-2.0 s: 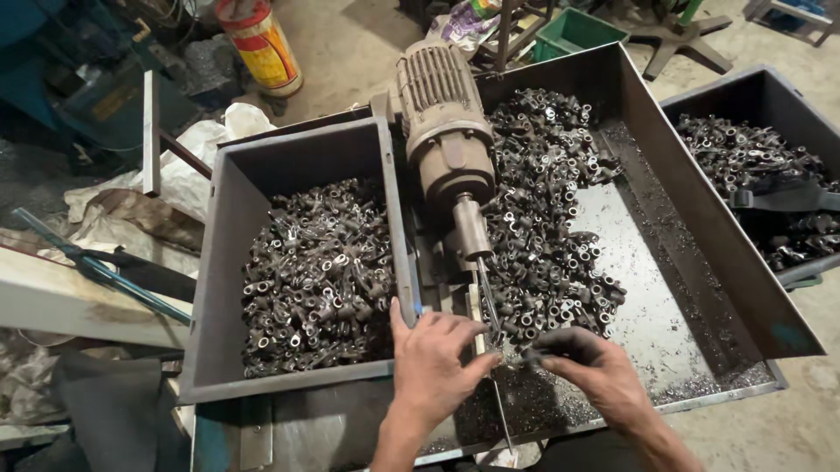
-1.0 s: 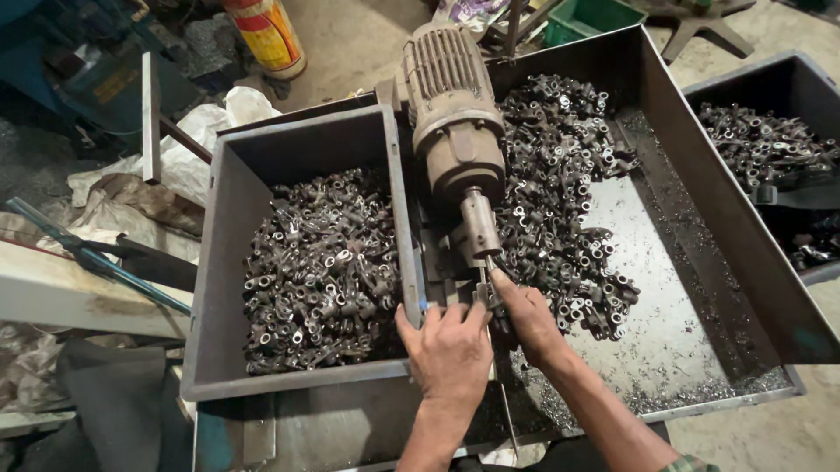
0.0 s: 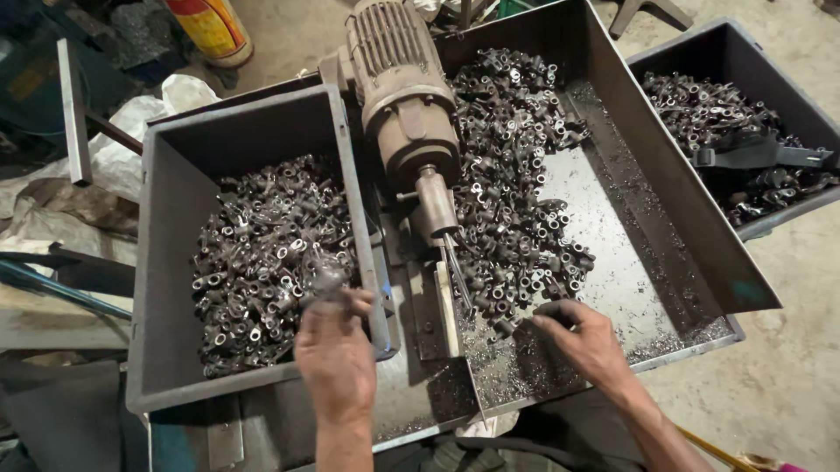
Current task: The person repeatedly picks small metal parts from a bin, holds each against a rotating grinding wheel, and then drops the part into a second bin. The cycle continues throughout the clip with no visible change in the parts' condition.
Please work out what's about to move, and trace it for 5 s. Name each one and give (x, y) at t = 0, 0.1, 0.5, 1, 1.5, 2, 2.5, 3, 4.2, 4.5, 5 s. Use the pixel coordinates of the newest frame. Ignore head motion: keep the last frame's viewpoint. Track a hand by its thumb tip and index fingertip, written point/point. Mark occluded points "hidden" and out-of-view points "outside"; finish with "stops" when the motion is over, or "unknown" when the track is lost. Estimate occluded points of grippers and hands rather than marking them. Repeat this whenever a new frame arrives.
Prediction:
small dark metal rocker arm: hidden hidden (522, 325) (477, 308) (475, 306) (463, 291) (462, 289) (462, 288) (471, 326) (307, 283) hidden
small dark metal rocker arm: hidden hidden hidden hidden hidden hidden hidden hidden hidden (570, 301) (545, 296)
left hand: (341, 307)/(351, 295) (310, 307)/(331, 290) (431, 311)/(421, 291) (461, 325)/(455, 313) (459, 320)/(452, 313) (455, 316)/(449, 308) (447, 314)/(448, 301) (450, 306)/(445, 299) (450, 334)/(444, 328) (321, 296)/(332, 288) (466, 327)/(446, 306)
right hand: (537, 318)/(537, 314) (538, 327)/(536, 310) (521, 336)/(530, 324) (490, 286)/(477, 295) (494, 290)/(495, 307) (479, 274)/(478, 316) (472, 267)/(458, 301) (470, 261)/(448, 284) (499, 304)/(486, 340) (552, 307)/(577, 297) (555, 307)/(555, 289)

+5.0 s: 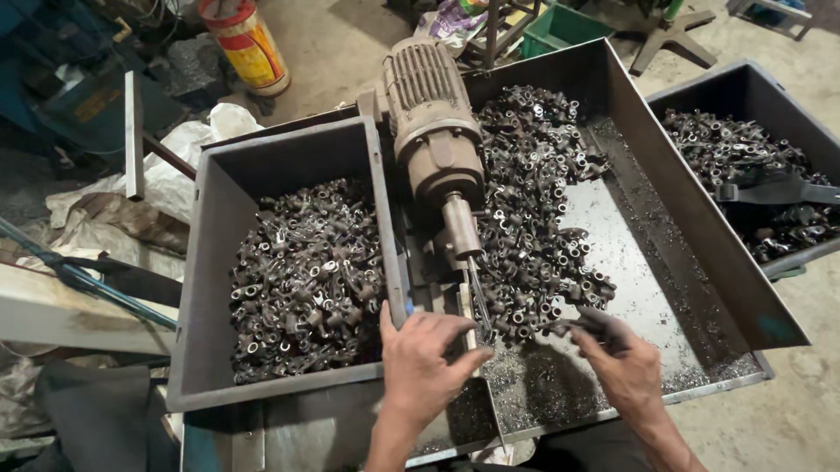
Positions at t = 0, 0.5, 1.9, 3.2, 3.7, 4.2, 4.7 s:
small dark metal rocker arm: (567, 326) (492, 339) (478, 304) hidden hidden hidden hidden
small dark metal rocker arm: hidden hidden hidden (522, 347) (486, 321) (474, 300) (481, 330)
left hand: (488, 352)/(468, 330) (479, 346)/(475, 340) (468, 324)/(463, 311) (484, 351)/(467, 328) (471, 326)/(459, 315) (464, 319)/(457, 303) (472, 336)/(466, 326)
right hand: (578, 337)/(578, 319) (513, 339)/(503, 320) (484, 279)/(463, 306) (544, 346)/(535, 328) (502, 322)/(497, 305) (485, 280)/(469, 313) (491, 298)/(478, 337)

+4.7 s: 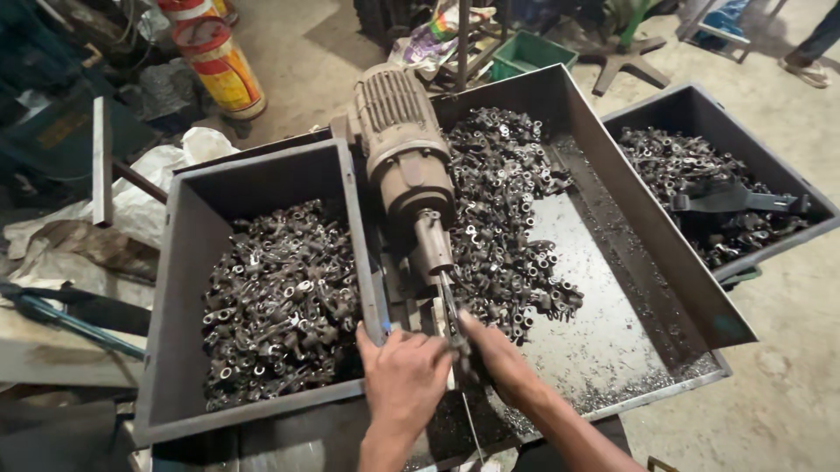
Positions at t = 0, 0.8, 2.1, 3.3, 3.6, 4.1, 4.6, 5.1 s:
small dark metal rocker arm: hidden (549, 310) (454, 314) hidden hidden hidden hidden hidden
small dark metal rocker arm: hidden hidden hidden (568, 298) (547, 320) (467, 345) (463, 341) (448, 317)
left hand: (449, 352)/(443, 343) (426, 345)/(413, 320) (446, 334)/(441, 328) (349, 327)/(359, 314) (466, 363)/(442, 334) (455, 362)/(445, 352) (451, 352)/(445, 344) (443, 338)/(434, 335)
right hand: (468, 314)/(457, 353) (551, 318)/(553, 313) (464, 290)/(443, 316) (574, 314)/(568, 297) (557, 320)/(547, 318) (478, 333)/(471, 333) (478, 322)/(473, 335) (457, 303)/(459, 343)

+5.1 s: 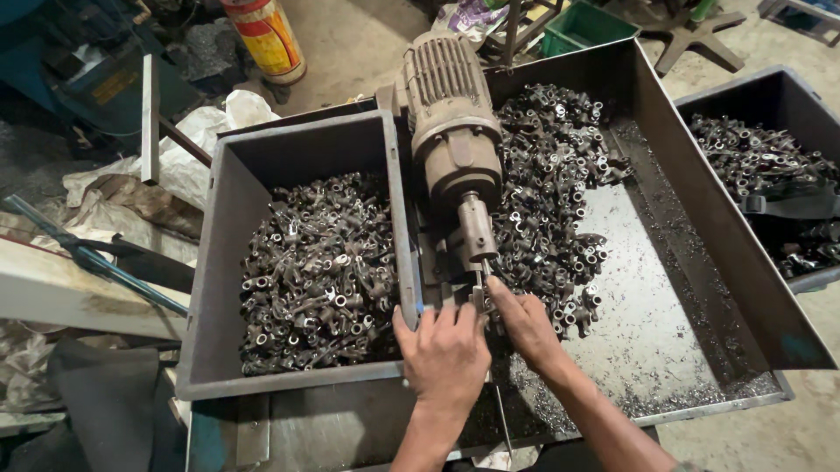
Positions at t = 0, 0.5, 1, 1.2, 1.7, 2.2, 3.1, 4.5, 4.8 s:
small dark metal rocker arm: (484, 300) (488, 306) (432, 302) hidden hidden hidden hidden hidden hidden
small dark metal rocker arm: hidden hidden hidden (589, 321) (575, 328) (504, 336) (497, 324) (500, 345) (344, 294)
left hand: (479, 322)/(470, 317) (482, 322)/(475, 303) (429, 321)/(430, 312) (341, 308)/(358, 294) (499, 364)/(470, 300) (493, 353)/(471, 322) (487, 335)/(472, 321) (482, 349)/(479, 335) (336, 307)/(355, 294)
right hand: (494, 287)/(492, 328) (496, 276)/(477, 303) (564, 323)/(572, 330) (581, 321)/(599, 315) (577, 327)/(571, 330) (522, 326)/(524, 335) (513, 315)/(512, 302) (530, 339)/(526, 340) (573, 332)/(594, 327)

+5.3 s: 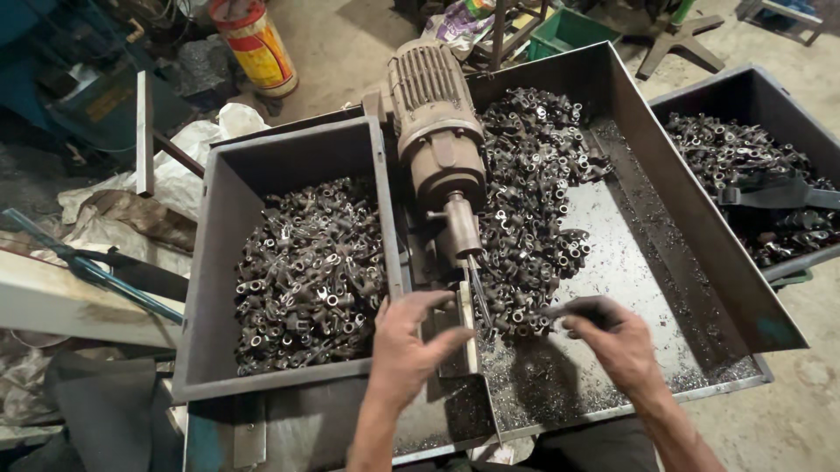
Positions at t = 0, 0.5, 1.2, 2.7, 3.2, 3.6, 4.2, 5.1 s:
small dark metal rocker arm: (556, 316) (498, 341) (485, 324) hidden hidden hidden hidden hidden
small dark metal rocker arm: hidden hidden hidden (555, 335) (502, 347) (491, 336) (490, 330) (492, 316)
left hand: (469, 337)/(448, 298) (486, 364)/(464, 317) (475, 336)/(457, 319) (370, 309)/(377, 294) (493, 369)/(462, 304) (483, 350)/(459, 315) (481, 339)/(459, 316) (479, 329)/(473, 316)
right hand: (572, 322)/(570, 310) (522, 337)/(519, 325) (504, 319)/(501, 327) (553, 340)/(566, 332) (527, 346)/(528, 354) (507, 328)/(511, 334) (506, 319)/(511, 329) (511, 295)/(493, 320)

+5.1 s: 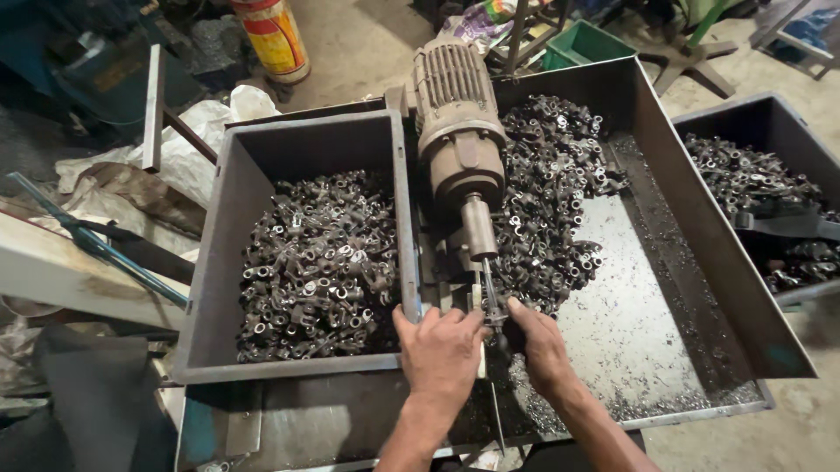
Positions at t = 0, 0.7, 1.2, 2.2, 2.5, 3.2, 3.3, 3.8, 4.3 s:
small dark metal rocker arm: (496, 321) (498, 356) hidden hidden hidden hidden hidden hidden hidden
small dark metal rocker arm: hidden hidden (557, 333) (549, 335) (497, 339) (486, 333) (486, 327) (487, 317) (485, 308)
left hand: (483, 333)/(479, 320) (480, 351)/(479, 339) (454, 323)/(447, 304) (491, 342)/(473, 321) (489, 356)/(474, 333) (475, 341)/(467, 324) (476, 339)/(468, 322) (477, 328)/(473, 321) (474, 323)/(473, 305)
right hand: (517, 302)/(496, 326) (527, 345)/(508, 375) (557, 333)/(559, 333) (564, 340)/(564, 324) (516, 348)/(512, 328) (502, 325)/(498, 345) (502, 317)/(495, 339) (503, 300)/(482, 323) (500, 292)/(481, 313)

